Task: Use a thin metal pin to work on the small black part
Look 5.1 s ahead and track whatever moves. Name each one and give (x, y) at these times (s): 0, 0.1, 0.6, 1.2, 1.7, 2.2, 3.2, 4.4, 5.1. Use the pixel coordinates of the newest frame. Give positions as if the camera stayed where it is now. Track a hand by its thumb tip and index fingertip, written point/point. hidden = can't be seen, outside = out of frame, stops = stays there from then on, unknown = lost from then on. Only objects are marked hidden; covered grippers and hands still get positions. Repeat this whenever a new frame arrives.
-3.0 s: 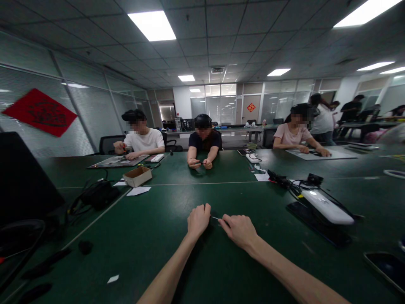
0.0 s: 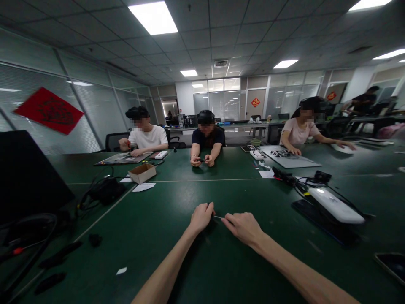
thin metal pin tool: (220, 217) (220, 218) (220, 216) (220, 215) (220, 216) (219, 216) (219, 217) (221, 215) (228, 201)
right hand: (226, 220)/(229, 223) (226, 220)/(229, 224) (226, 218)/(229, 223) (226, 218)/(229, 221) (225, 218)/(228, 221) (225, 219)/(229, 221) (225, 219)/(229, 221) (226, 218)/(229, 221) (232, 208)/(231, 214)

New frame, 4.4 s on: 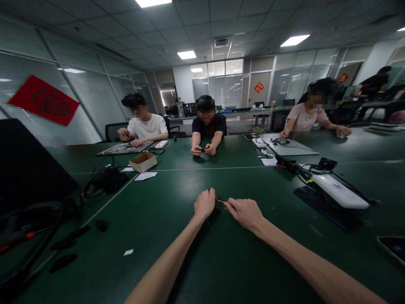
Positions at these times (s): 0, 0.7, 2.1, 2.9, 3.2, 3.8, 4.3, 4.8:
thin metal pin tool: (222, 201) (230, 188) (221, 201) (220, 204) (220, 206) stops
right hand: (228, 204)/(231, 207) (234, 195)/(233, 200) (227, 204)/(229, 207) (227, 206)/(230, 208) stops

